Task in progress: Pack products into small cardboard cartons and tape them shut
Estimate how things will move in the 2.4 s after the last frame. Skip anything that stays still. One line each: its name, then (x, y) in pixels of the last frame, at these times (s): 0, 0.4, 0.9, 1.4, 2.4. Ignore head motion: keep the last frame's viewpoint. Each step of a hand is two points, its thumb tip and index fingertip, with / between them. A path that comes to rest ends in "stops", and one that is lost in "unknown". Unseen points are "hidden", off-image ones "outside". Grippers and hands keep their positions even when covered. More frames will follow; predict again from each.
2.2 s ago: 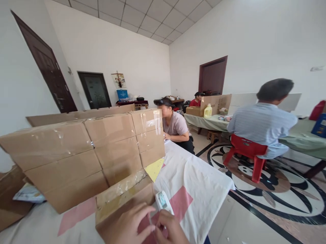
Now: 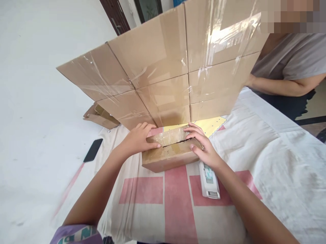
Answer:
small brown cardboard carton: (171, 150) (169, 152) (272, 135) (280, 107) (185, 113)
left hand: (161, 144)/(158, 131) (162, 142)/(164, 134) (142, 153)/(141, 148) (143, 160)/(144, 156) (123, 150)/(120, 145)
right hand: (189, 144)/(186, 140) (191, 157)/(193, 125) (281, 158)/outside (261, 124)/(316, 118) (123, 139)/(120, 133)

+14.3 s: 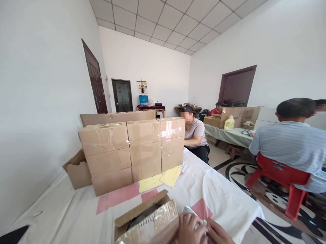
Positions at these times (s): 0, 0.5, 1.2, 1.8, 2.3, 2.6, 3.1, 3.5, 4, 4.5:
white tape dispenser: (193, 217) (194, 222) (198, 227) (193, 223) (193, 223) (193, 224) (195, 226) (193, 215) (192, 195) (187, 191)
left hand: (209, 232)/(206, 230) (208, 237)/(209, 234) (199, 233)/(194, 208) (192, 212)/(188, 204) (193, 212)/(193, 210) (193, 213)/(193, 211) (206, 237)/(197, 207) (201, 223)/(193, 198) (197, 198)/(197, 184) outside
right hand: (206, 224)/(206, 235) (209, 226)/(209, 237) (209, 225)/(208, 235) (210, 224)/(210, 236) (210, 224)/(211, 236) (208, 226)/(211, 237) (216, 221)/(215, 231) (220, 218)/(217, 227) (217, 216)/(216, 227) outside

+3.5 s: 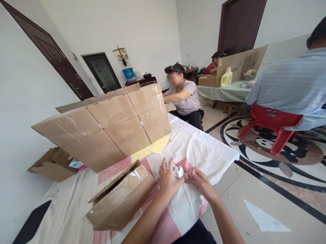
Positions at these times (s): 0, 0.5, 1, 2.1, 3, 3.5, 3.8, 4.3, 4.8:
white tape dispenser: (176, 171) (176, 157) (172, 154) stops
small cardboard carton with printed flap: (122, 199) (122, 199) (122, 199) (120, 193) (172, 192) (197, 131) (179, 123) stops
open small cardboard carton: (53, 165) (53, 165) (53, 165) (53, 165) (53, 165) (53, 165) (53, 165) (53, 165) (38, 163)
teal and pink wipes pack: (77, 164) (77, 164) (77, 164) (77, 164) (77, 164) (77, 164) (77, 164) (77, 164) (70, 162)
left hand: (180, 176)/(173, 159) (178, 159)/(177, 147) (155, 214)/(155, 212) (98, 197)/(97, 203) (115, 212)/(130, 182) (119, 199)/(121, 208) unknown
right hand: (193, 171)/(192, 177) (190, 170)/(191, 177) (159, 213)/(157, 218) (128, 177)/(124, 171) (181, 205)/(176, 178) (195, 135)/(211, 127) (176, 135)/(186, 122) (98, 174)/(95, 169) (72, 171)/(67, 165)

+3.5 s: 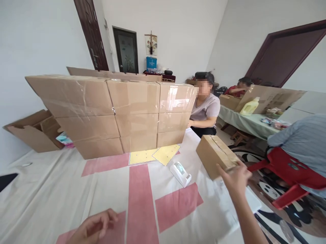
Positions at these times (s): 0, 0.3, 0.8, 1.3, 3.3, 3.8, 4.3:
small cardboard carton with printed flap: (216, 157) (196, 138) stops
open small cardboard carton: (36, 132) (36, 132) (36, 132) (33, 127) hidden (83, 206) (89, 209)
teal and pink wipes pack: (65, 140) (65, 140) (65, 140) (61, 136) hidden (136, 228) (167, 209)
right hand: (220, 165)/(240, 162) (193, 152)/(208, 141) (87, 168)/(85, 159) (56, 147)/(53, 138) unknown

